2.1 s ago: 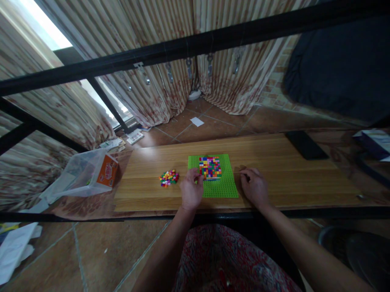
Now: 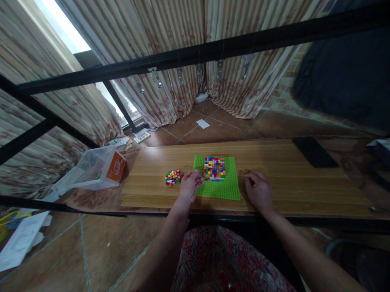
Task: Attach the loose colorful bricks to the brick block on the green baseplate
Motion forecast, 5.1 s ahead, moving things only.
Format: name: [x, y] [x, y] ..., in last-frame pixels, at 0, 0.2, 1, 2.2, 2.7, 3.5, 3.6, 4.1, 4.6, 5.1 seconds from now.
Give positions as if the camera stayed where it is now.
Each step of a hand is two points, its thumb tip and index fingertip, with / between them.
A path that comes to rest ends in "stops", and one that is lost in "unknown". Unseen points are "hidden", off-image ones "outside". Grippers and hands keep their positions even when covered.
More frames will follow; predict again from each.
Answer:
small toy brick: hidden hidden hidden [194, 193] [209, 180] [209, 179] [209, 178] hidden hidden hidden
left hand: [201, 170]/[200, 173] [207, 171]/[204, 174] [197, 180]/[198, 183] [161, 176]/[162, 172] stops
right hand: [247, 178]/[243, 178] [247, 178]/[243, 179] [247, 178]/[246, 178] [195, 190]/[193, 191] [211, 179]/[210, 179] [211, 179]/[212, 180] [211, 178]/[212, 180] [211, 175]/[214, 174] [211, 174]/[214, 174] [215, 171]/[216, 173]

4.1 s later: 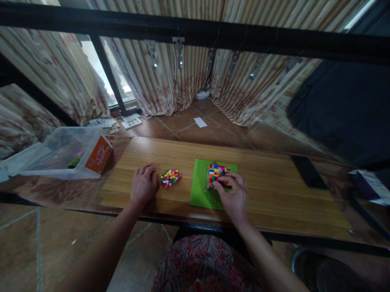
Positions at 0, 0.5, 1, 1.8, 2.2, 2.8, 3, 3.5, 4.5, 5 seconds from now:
small toy brick: hidden hidden hidden hidden hidden hidden [201, 201] [215, 183] [214, 183] hidden
right hand: [216, 182]/[218, 181] [215, 180]/[217, 181] [223, 179]/[222, 181] [172, 186]/[169, 187] [173, 189]/[172, 193] [189, 203]/[186, 206] [203, 202]/[199, 204] [218, 186]/[213, 184] [216, 185]/[213, 186] [223, 193]/[220, 189]

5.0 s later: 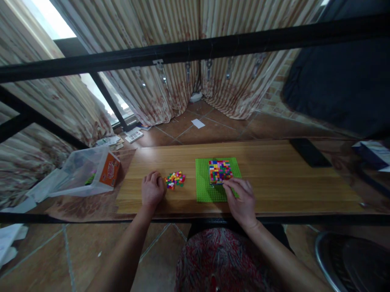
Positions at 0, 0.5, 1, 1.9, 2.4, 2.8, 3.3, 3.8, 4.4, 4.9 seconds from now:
right hand: [225, 186]/[221, 182] [187, 200]/[185, 201] [180, 188]/[182, 187] [225, 181]/[220, 179] [219, 179]/[216, 180] [220, 179]/[215, 181] [220, 179]/[215, 181] [226, 186]/[221, 183] [187, 186]/[184, 187] [184, 189]/[182, 191]

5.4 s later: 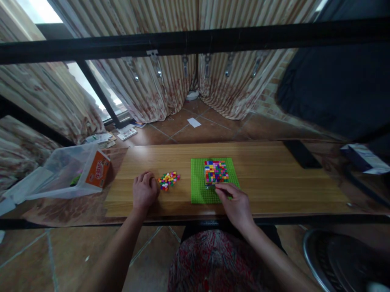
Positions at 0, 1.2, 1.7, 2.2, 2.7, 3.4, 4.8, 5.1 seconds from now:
right hand: [217, 190]/[214, 188] [219, 181]/[213, 182] [219, 182]/[212, 182] [215, 185]/[208, 182] [180, 181]/[176, 182] [190, 196]/[187, 199] [220, 181]/[217, 183] [219, 181]/[215, 182]

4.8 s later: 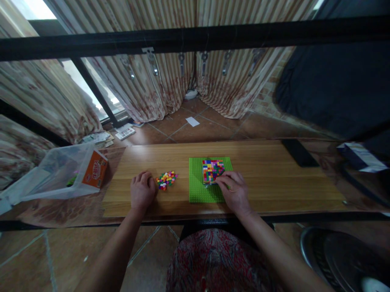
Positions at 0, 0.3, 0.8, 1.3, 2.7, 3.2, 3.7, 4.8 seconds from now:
left hand: [152, 179]/[153, 176] [152, 179]/[153, 176] [152, 179]/[154, 176] [152, 179]/[154, 177] [151, 179]/[152, 175] [152, 179]/[153, 175] [152, 179]/[153, 175] [179, 179]/[174, 170]
right hand: [218, 180]/[215, 182] [217, 180]/[214, 181] [221, 190]/[217, 188] [183, 185]/[177, 184] [222, 179]/[219, 179] [220, 179]/[216, 178] [223, 180]/[217, 179] [209, 190]/[202, 187]

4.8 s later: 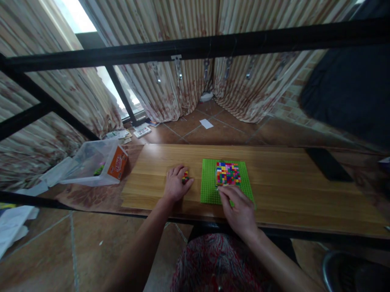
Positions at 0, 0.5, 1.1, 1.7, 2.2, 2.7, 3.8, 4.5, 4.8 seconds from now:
pile of loose colorful bricks: [185, 176] [192, 186] stops
left hand: [192, 178]/[188, 169] [196, 193]/[198, 179] [193, 189]/[197, 179] stops
right hand: [223, 193]/[216, 189] [201, 188]/[195, 186] [198, 186]/[194, 188] [240, 185]/[235, 185] [238, 180]/[234, 183] [237, 180]/[232, 183] [240, 182]/[234, 182] [239, 186]/[231, 183] [238, 188]/[231, 183]

